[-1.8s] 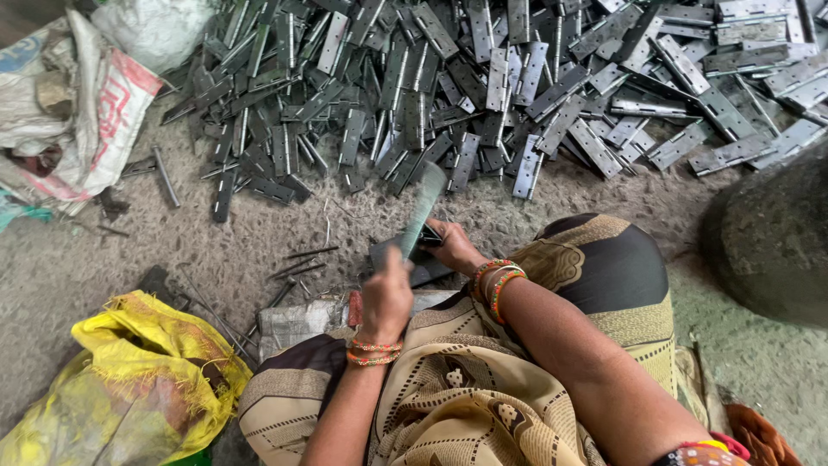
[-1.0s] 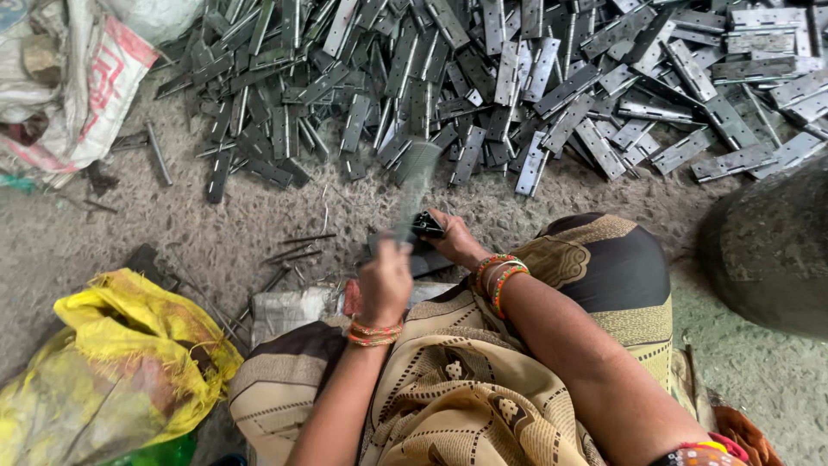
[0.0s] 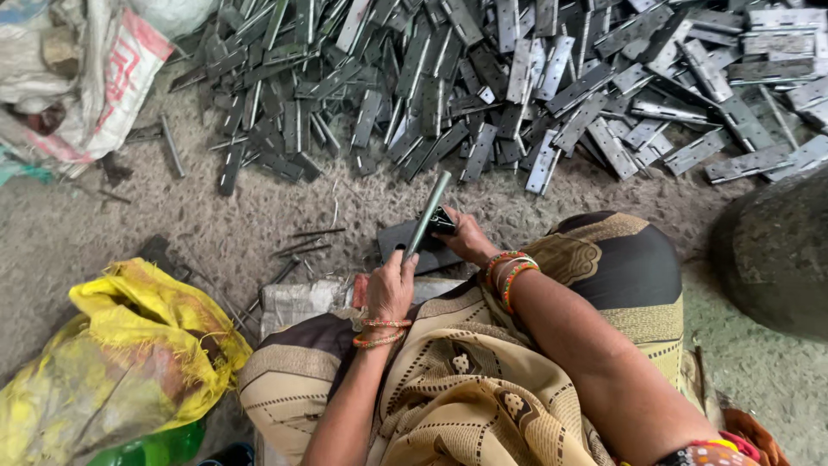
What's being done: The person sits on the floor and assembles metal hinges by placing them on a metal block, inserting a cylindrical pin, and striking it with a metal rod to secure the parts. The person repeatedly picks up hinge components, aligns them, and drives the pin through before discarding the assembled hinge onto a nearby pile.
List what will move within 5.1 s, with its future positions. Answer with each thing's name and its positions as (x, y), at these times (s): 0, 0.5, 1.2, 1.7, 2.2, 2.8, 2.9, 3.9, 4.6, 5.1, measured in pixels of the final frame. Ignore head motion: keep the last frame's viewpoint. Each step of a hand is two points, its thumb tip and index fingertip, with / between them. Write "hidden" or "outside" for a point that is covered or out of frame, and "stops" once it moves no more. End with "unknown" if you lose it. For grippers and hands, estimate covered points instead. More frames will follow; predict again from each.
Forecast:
metal striking rod: (424, 220) (179, 306) (139, 299) (384, 221) (402, 200) (175, 271) (205, 301) (433, 227) (409, 223) (407, 218)
left hand: (413, 259)/(404, 270) (327, 269)/(326, 244) (221, 300)/(223, 257) (382, 255)/(382, 257) (409, 240)/(401, 226) (314, 281)/(318, 248) (341, 276)/(353, 250) (424, 256)/(413, 265) (405, 254)/(398, 270) (409, 252)/(405, 256)

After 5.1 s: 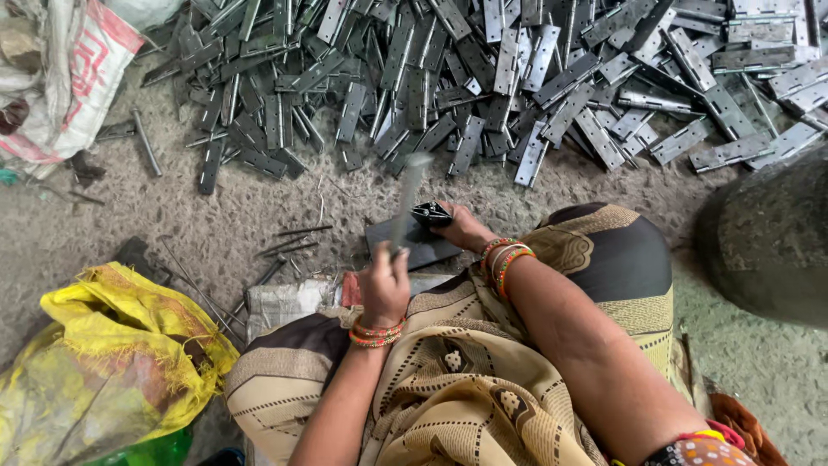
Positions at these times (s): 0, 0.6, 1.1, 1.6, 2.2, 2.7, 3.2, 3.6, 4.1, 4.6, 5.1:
metal striking rod: (405, 210) (401, 207) (340, 218) (345, 240) (349, 229) (353, 222) (338, 205) stops
stack of metal hinges: (432, 216) (434, 215) (444, 215) (464, 227) (475, 198) outside hidden hidden hidden hidden hidden
steel butt hinge: (466, 145) (466, 145) (466, 145) (466, 145) (466, 145) (466, 145) (466, 145) (466, 145) (466, 145) (469, 134) (415, 193)
left hand: (406, 245)/(402, 249) (404, 243)/(392, 257) (353, 232)/(352, 248) (348, 256)/(343, 258) (376, 255)/(369, 257) (375, 257)/(370, 255) (433, 281)/(423, 260) (445, 292)/(454, 286) (443, 231)/(442, 226) (469, 173)/(448, 151) (409, 201)/(417, 198)
right hand: (433, 229)/(429, 213) (433, 228)/(432, 213) (441, 233)/(449, 213) (455, 238)/(464, 237) (472, 196)/(465, 199) outside outside (526, 99)/(524, 93) (451, 145)/(453, 137) (418, 151)/(422, 141) (418, 155)/(423, 143)

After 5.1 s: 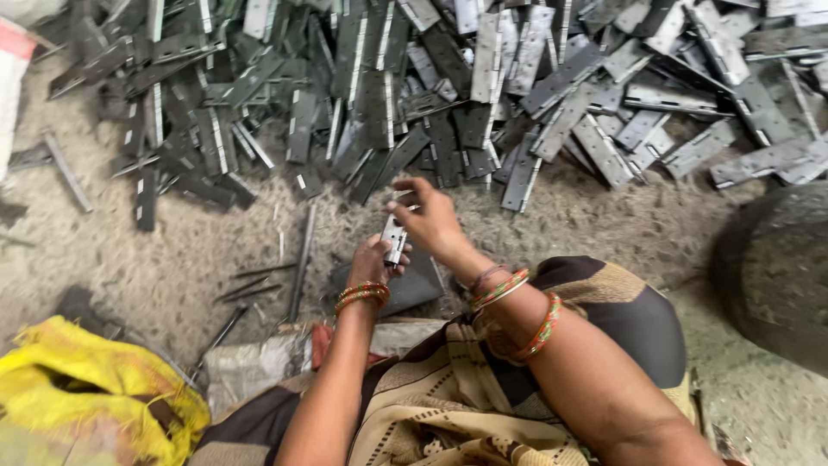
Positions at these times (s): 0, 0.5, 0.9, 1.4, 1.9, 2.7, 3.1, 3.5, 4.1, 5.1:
steel butt hinge: (395, 237) (298, 272) (375, 259) (380, 262) (379, 267) (365, 264) (396, 279) (404, 282) (430, 279) (430, 279)
steel butt hinge: (369, 176) (369, 176) (369, 176) (369, 176) (369, 176) (369, 176) (369, 176) (369, 176) (371, 183) (322, 234)
left hand: (390, 239)/(400, 232) (331, 275)/(311, 267) (383, 281)/(369, 279) (369, 274)/(384, 267) (360, 268)/(376, 270) (358, 284)/(365, 284) (381, 287)/(385, 291) (389, 294)/(380, 288) (366, 214)/(351, 194) (319, 243)/(327, 239)
right hand: (393, 205)/(399, 184) (395, 218)/(402, 201) (373, 251)/(397, 238) (377, 250)/(380, 228) (391, 254)/(397, 246) (407, 190)/(412, 175) (395, 215)/(403, 199) (406, 241)/(399, 230) (418, 219)/(410, 206) (409, 216)/(397, 209)

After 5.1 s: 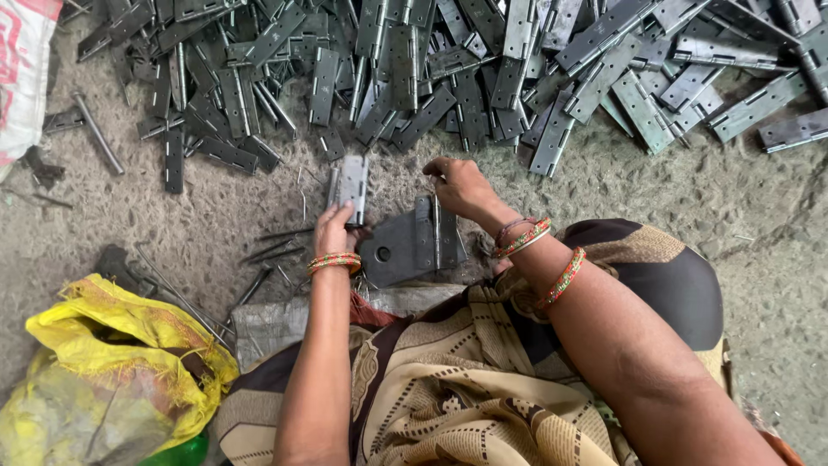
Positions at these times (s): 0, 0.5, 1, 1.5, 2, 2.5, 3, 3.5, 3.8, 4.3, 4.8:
metal striking rod: (331, 194) (331, 194) (331, 194) (331, 194) (331, 194) (331, 194) (331, 194) (331, 194) (331, 194) (316, 213) (340, 205)
steel butt hinge: (436, 234) (436, 234) (436, 234) (436, 234) (436, 234) (436, 234) (436, 234) (431, 220) (381, 227) (384, 218) (384, 218)
steel butt hinge: (349, 190) (380, 226) (412, 234) (406, 209) (452, 207) (436, 211) (425, 201) (482, 173) (472, 184) (459, 191) (472, 183)
left hand: (349, 202)/(357, 199) (391, 239)/(375, 232) (413, 237)/(397, 231) (443, 206)/(427, 212) (447, 198)/(440, 202) (434, 218)/(425, 209) (422, 207)/(422, 203) (461, 242)/(463, 213) (422, 242)/(420, 214) (340, 240)/(322, 231) (351, 224)/(337, 221)
right hand: (437, 174)/(426, 168) (446, 196)/(436, 184) (439, 233)/(430, 219) (434, 223)/(444, 208) (441, 213)/(462, 198) (445, 201)/(445, 184) (437, 186)/(441, 170) (482, 154)/(495, 140) (469, 175)/(494, 159) (457, 193)/(481, 175) (473, 196)/(481, 182)

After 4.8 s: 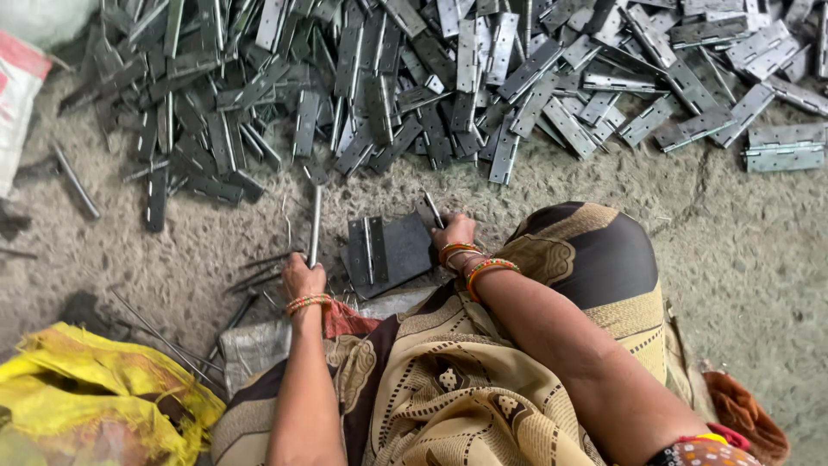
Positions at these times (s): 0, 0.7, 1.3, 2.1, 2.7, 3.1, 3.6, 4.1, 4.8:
metal striking rod: (314, 233) (461, 176) (387, 212) (370, 230) (414, 205) (418, 216) (371, 230) (402, 240) (377, 241)
steel butt hinge: (435, 212) (433, 215) (418, 221) (415, 224) (426, 215) (423, 207) (430, 212) (430, 213) (414, 219)
left hand: (317, 262)/(304, 260) (432, 208)/(428, 199) (384, 252)/(376, 248) (381, 260)/(379, 254) (408, 249)/(403, 252) (412, 252)/(405, 258) (366, 266)/(360, 254) (387, 281)/(381, 280) (375, 271)/(366, 275)
right hand: (434, 229)/(441, 216) (435, 229)/(441, 221) (414, 246)/(436, 225) (434, 199)/(439, 201) (451, 205)/(453, 197) (434, 224)/(451, 211) (439, 225)/(458, 218) (440, 229)/(459, 226) (415, 209)/(413, 196)

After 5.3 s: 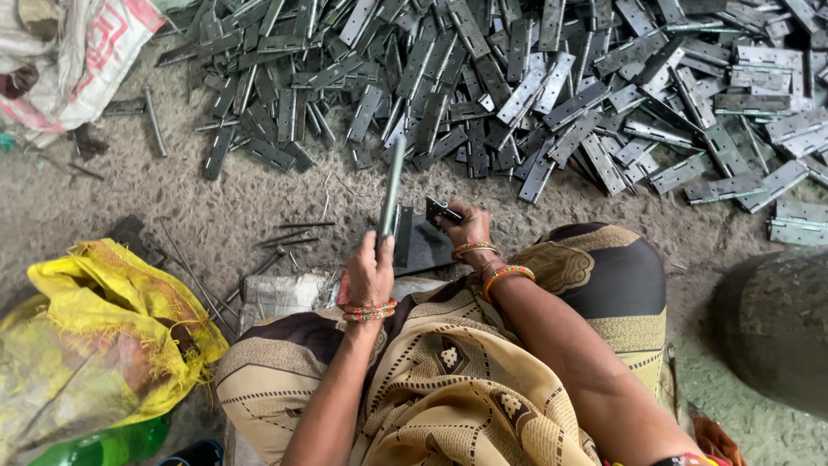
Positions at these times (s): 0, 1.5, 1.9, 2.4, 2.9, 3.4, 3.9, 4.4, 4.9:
metal striking rod: (389, 201) (368, 214) (334, 219) (341, 225) (350, 224) (369, 196) (342, 202) (367, 200) (381, 221)
steel butt hinge: (404, 236) (404, 236) (404, 236) (393, 245) (409, 231) (427, 217) (418, 219) (417, 225) (425, 227)
steel butt hinge: (442, 215) (461, 208) (494, 210) stops
left hand: (390, 234)/(385, 236) (368, 245)/(374, 250) (343, 242)/(352, 246) (351, 246)/(363, 247) (360, 243)/(371, 250) (372, 234)/(373, 231) (366, 244)/(360, 216) (375, 251)/(362, 237) (377, 256)/(380, 256)
right hand: (439, 218)/(442, 204) (457, 201)/(463, 187) (492, 198)/(510, 180) (395, 244)/(417, 210) (417, 213)/(422, 202) (430, 217)/(431, 207) (423, 224)/(421, 212) (424, 226)/(422, 214) (429, 219)/(428, 209)

